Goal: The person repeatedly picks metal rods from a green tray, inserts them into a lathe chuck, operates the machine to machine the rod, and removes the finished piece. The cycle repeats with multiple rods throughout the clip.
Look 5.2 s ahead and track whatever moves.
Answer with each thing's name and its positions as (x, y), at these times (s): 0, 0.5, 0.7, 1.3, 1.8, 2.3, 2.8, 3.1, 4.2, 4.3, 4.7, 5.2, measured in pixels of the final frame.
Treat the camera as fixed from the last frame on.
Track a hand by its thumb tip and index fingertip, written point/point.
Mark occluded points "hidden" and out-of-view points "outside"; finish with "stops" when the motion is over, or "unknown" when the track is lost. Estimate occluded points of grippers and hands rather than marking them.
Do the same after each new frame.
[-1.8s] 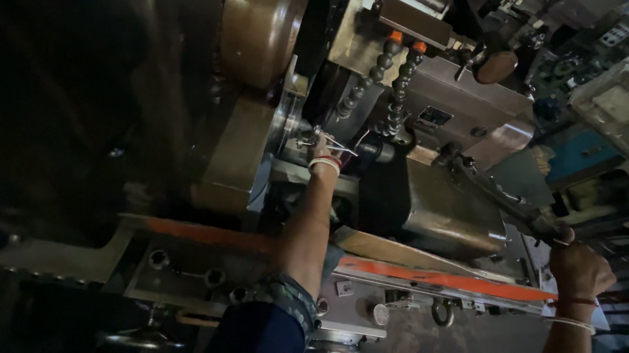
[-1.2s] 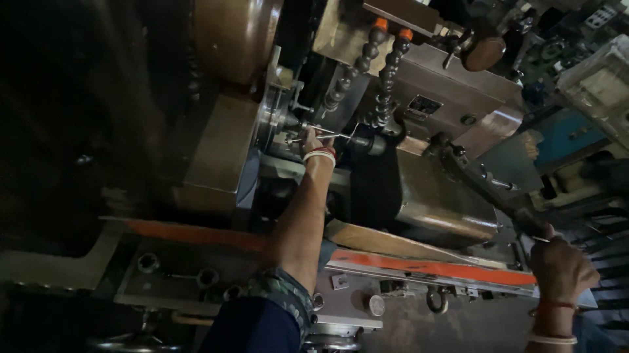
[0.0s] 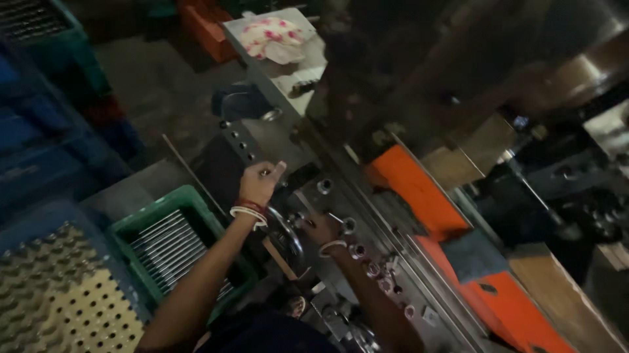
thin steel rod: (264, 174) (222, 184) (203, 198) (153, 236) (145, 235) hidden hidden hidden hidden hidden hidden hidden
thin steel rod: hidden hidden hidden hidden hidden (134, 248) (199, 246) (199, 231) (193, 246) (129, 272) (218, 234) (238, 245)
small metal drive clamp: (269, 175) (230, 184) hidden hidden hidden (100, 259) (190, 227) (200, 230) hidden hidden (224, 235) (243, 246)
small metal key wrench: (304, 203) (252, 189) hidden hidden hidden hidden hidden hidden hidden hidden hidden hidden
left hand: (285, 160)/(277, 174) (242, 165)/(238, 178) (233, 204)/(238, 214) (69, 251)/(68, 267) (59, 277)/(57, 284) (88, 231)/(111, 250) (180, 210)/(192, 217) (217, 224)/(207, 217) (165, 204)/(169, 224) (161, 194)/(166, 215) (243, 228)/(239, 245) (260, 244)/(251, 255)
right hand: (296, 213)/(301, 208) (260, 190)/(258, 202) (227, 225)/(237, 222) (166, 226)/(162, 223) (163, 232)/(160, 223) (161, 260)/(170, 258) (210, 263)/(221, 262) (229, 273)/(240, 272) (255, 276)/(263, 295) (259, 272)/(269, 287) (262, 288)/(259, 282) (255, 300)/(258, 292)

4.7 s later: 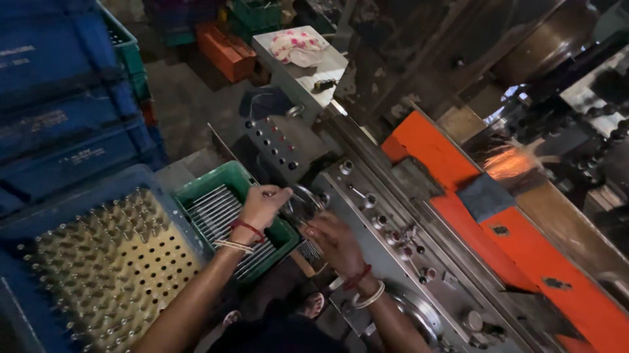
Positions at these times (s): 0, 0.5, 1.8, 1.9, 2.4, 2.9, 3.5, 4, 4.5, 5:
thin steel rod: (267, 194) (284, 204) (377, 156) (425, 147) (493, 190) hidden hidden (503, 196) (506, 193) (509, 193)
small metal drive clamp: (272, 195) (287, 206) hidden hidden hidden hidden hidden hidden hidden hidden
left hand: (288, 189)/(284, 204) (302, 202)/(293, 215) (399, 122)/(401, 125) (454, 114)/(455, 118) (543, 153)/(537, 160) (532, 193)/(527, 201) (527, 195)/(529, 200) (535, 155)/(532, 162) (531, 149)/(535, 159) (526, 147)/(527, 157)
right hand: (309, 232)/(306, 229) (306, 239)/(306, 236) (559, 332)/(563, 328) (616, 336)/outside outside outside outside outside outside outside

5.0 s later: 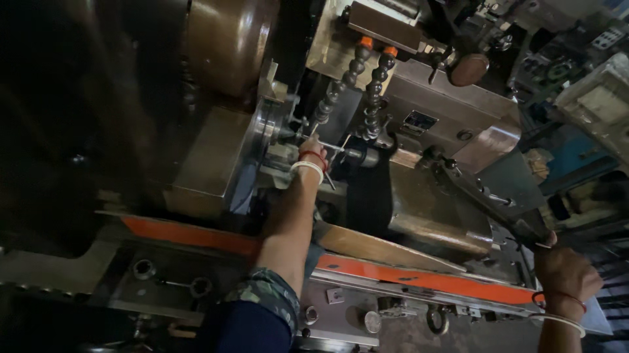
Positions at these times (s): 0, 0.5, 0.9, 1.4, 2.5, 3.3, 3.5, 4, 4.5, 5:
thin steel rod: (327, 144) (325, 144) (325, 144) (322, 154) (306, 151) (322, 172) (262, 171) outside outside hidden
thin steel rod: (328, 179) (328, 180) (330, 176) (334, 178) (323, 145) (313, 142) stops
long dark machine lever: (494, 207) (493, 206) (494, 206) (490, 210) (495, 206) (457, 209) (457, 209) hidden hidden hidden
small metal drive clamp: hidden hidden hidden hidden (301, 136) (273, 137) (262, 137) hidden hidden hidden
small metal drive clamp: (303, 134) (301, 135) (300, 136) (302, 138) (287, 152) (313, 145) (264, 165) outside outside hidden
left hand: (317, 122)/(324, 132) (319, 121)/(326, 127) (307, 114)/(325, 126) (311, 124)/(319, 134) (297, 124)/(303, 125) (329, 137)/(334, 131) (292, 164)/(290, 176) outside outside outside
right hand: (549, 227)/(555, 259) (550, 227)/(556, 256) (550, 227)/(557, 253) (538, 246)/(546, 274) (553, 225)/(564, 253) (358, 291)/(358, 279) (223, 317)/(208, 302) (107, 339)/(111, 320) outside outside

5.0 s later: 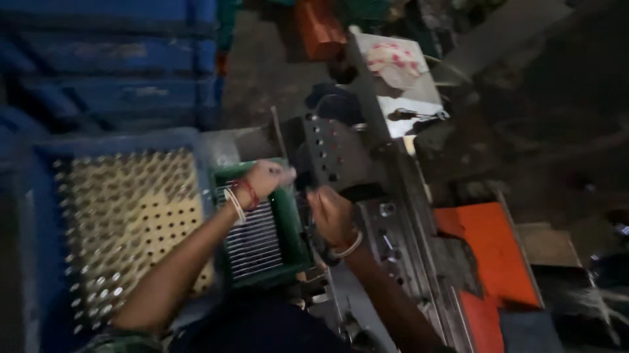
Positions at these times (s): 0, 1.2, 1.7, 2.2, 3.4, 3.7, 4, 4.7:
thin steel rod: hidden hidden hidden (214, 185) (319, 249) (308, 228) (303, 233) (320, 240)
small metal drive clamp: hidden hidden hidden hidden (319, 221) (311, 228) (315, 232) (325, 240)
small metal key wrench: hidden hidden hidden hidden hidden (329, 254) (329, 265) (329, 268)
left hand: (300, 171)/(291, 183) (173, 187)/(168, 201) (190, 185)/(179, 197) (219, 179)/(215, 197) (324, 208)/(326, 215) (331, 226)/(319, 231) (330, 235)/(315, 248) (348, 240)/(336, 253)
right hand: (301, 199)/(308, 203) (272, 279)/(281, 271) unknown

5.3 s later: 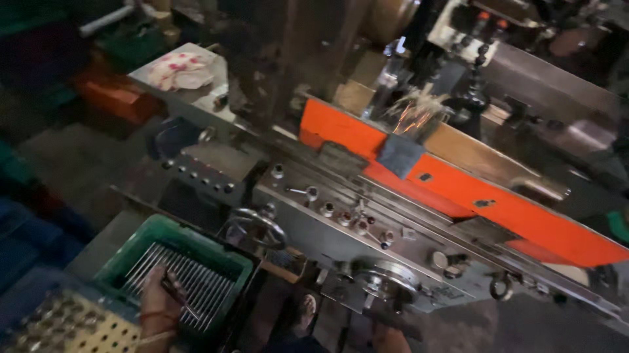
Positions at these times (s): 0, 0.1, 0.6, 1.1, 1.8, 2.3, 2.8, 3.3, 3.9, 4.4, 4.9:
thin steel rod: hidden hidden hidden hidden hidden (428, 102) (428, 102) (427, 104) (426, 106) (421, 107) (415, 109)
thin steel rod: (174, 291) (186, 268) (347, 116) (402, 138) hidden hidden (426, 135) (424, 138) (424, 139) (427, 137) (421, 113)
small metal drive clamp: hidden hidden hidden hidden hidden (409, 94) (409, 94) (409, 96) (408, 98) (402, 102) (396, 106)
small metal drive clamp: (280, 157) (291, 145) (343, 88) hidden hidden hidden hidden hidden hidden hidden (407, 109)
left hand: (161, 255)/(166, 260) (171, 226)/(177, 226) (353, 69)/(355, 68) (431, 98)/(426, 105) (427, 134)/(429, 134) (436, 112)/(436, 116) (426, 86)/(426, 91) (427, 90)/(429, 98) (414, 87)/(419, 98) (427, 124)/(420, 121) (414, 90)/(421, 90)
right hand: (368, 322)/(370, 328) (390, 324)/(392, 328) (580, 229)/(591, 228) (622, 187)/outside (628, 188)/(628, 215) outside outside outside outside outside outside

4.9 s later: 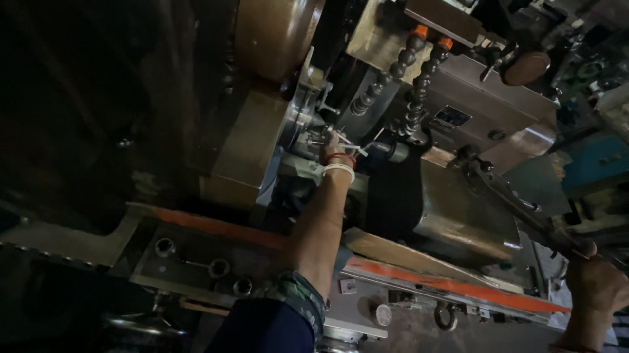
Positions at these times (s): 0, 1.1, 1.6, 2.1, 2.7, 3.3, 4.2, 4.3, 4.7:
thin steel rod: (339, 146) (338, 142) (339, 142) (341, 140) outside outside outside outside outside
thin steel rod: (349, 143) (354, 136) (355, 136) (344, 141) (327, 150) (327, 150) hidden hidden hidden
long dark machine lever: (528, 216) (528, 211) (525, 215) (510, 223) hidden hidden hidden hidden hidden
small metal drive clamp: (314, 142) (317, 141) (317, 141) (339, 133) outside outside outside outside outside
small metal drive clamp: (331, 132) (331, 125) (332, 126) (317, 128) (289, 132) (289, 132) hidden hidden hidden
left hand: (336, 113)/(346, 111) (329, 117)/(333, 122) (328, 120)/(337, 115) (363, 136)/(360, 135) outside outside outside outside outside
right hand: (588, 229)/(586, 259) (595, 232)/(594, 263) (574, 250)/(597, 255) (271, 306)/(267, 275) (106, 320)/(120, 310) outside outside outside outside

